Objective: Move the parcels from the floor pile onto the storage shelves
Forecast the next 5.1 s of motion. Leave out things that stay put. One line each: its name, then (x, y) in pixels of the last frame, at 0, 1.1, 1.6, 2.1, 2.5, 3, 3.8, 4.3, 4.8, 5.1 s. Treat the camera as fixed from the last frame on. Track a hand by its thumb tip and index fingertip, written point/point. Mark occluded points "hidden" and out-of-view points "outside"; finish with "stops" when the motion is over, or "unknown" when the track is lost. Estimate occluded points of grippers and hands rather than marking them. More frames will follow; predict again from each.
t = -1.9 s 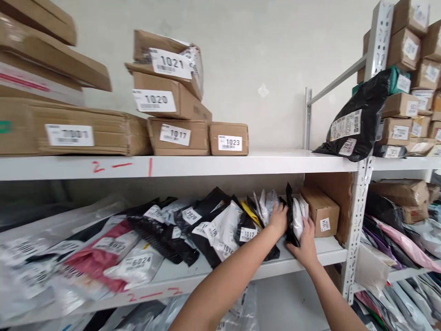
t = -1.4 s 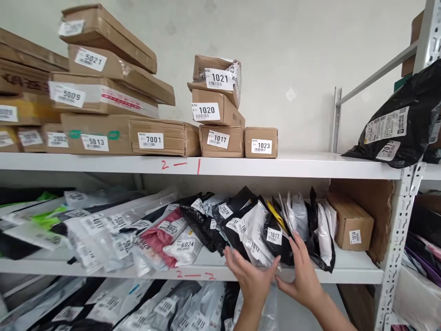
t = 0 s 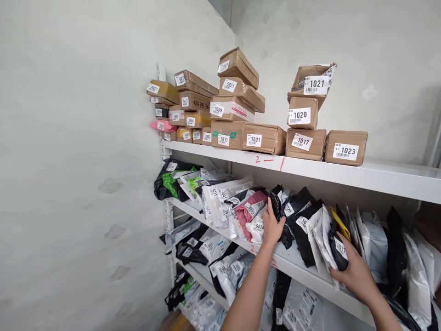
black mailer labelled 1017: (339, 248) (326, 249) (322, 227) (323, 222) (314, 226) (322, 240) (322, 240) hidden hidden hidden
small light grey mailer: (373, 244) (373, 244) (367, 239) (363, 234) (365, 233) (365, 229) (334, 228) hidden hidden hidden
black bubble mailer: (276, 204) (261, 207) stops
white mailers labelled 4017 and 5001: (219, 200) (219, 200) (219, 200) (219, 200) (219, 200) (219, 200) (219, 200) (199, 202) (216, 212) (216, 211)
light grey mailer labelled 5016: (210, 176) (210, 176) (210, 176) (210, 176) (210, 176) (210, 176) (210, 176) (210, 176) (210, 176) (203, 182)
left hand: (281, 217)/(268, 199) (321, 225)/(315, 196) (352, 251)/(380, 240) (348, 234)/(366, 245) (354, 238)/(365, 245) (355, 256)/(368, 254) (194, 224)/(189, 215) (197, 195)/(197, 192) (197, 203)/(204, 197) (199, 193)/(198, 188)
right hand: (333, 264)/(336, 234) (305, 256)/(316, 231) (303, 256)/(318, 234) (307, 260)/(319, 237) (308, 256)/(318, 234) (359, 278)/(355, 264) (256, 264)/(249, 261) (196, 203)/(191, 195) (191, 192)/(195, 191) (197, 193)/(200, 193)

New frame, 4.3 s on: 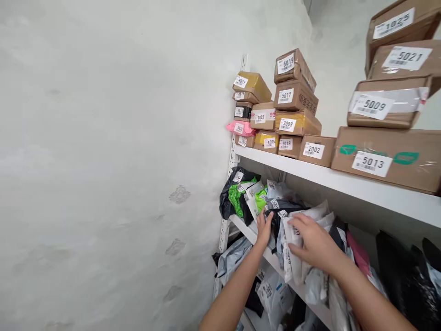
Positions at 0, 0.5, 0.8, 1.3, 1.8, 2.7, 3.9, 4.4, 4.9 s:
dark grey mailer: (279, 216) (280, 226) (282, 226) (281, 225) (281, 227) (278, 226) (277, 224) (280, 222) (280, 220)
light grey mailer labelled 5016: (277, 192) (277, 192) (272, 195) (273, 195) (273, 197) (272, 201) (269, 200) (270, 203) (275, 199)
left hand: (268, 213)/(265, 207) (271, 226)/(277, 218) (268, 210)/(266, 202) (268, 207)/(271, 207) (274, 211)/(269, 208) (261, 211)/(268, 210) (266, 224)/(266, 225) (258, 218)/(258, 217) (255, 203)/(245, 199)
right hand: (292, 241)/(284, 226) (267, 211)/(268, 208) (272, 212)/(274, 213) stops

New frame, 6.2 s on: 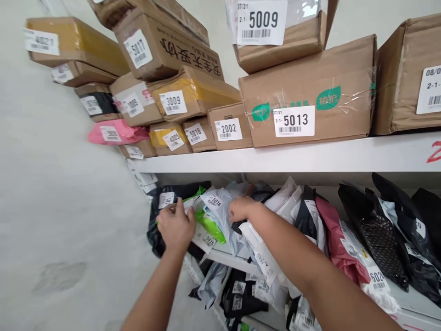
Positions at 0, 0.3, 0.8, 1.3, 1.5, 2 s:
white mailers labelled 4017 and 5001: (269, 239) (274, 245) (272, 239) (274, 231) stops
pink-red mailer: (339, 241) (339, 241) (339, 241) (341, 235) (338, 231) (341, 226)
left hand: (191, 211)/(182, 204) (248, 245)/(224, 237) (296, 285)/(257, 260) (335, 257)/(320, 235) (324, 255)/(314, 235) (396, 248)/(403, 219)
right hand: (230, 221)/(232, 220) (230, 221)/(231, 219) (298, 317)/(282, 262) (340, 284)/(350, 249) (334, 283)/(341, 249) outside

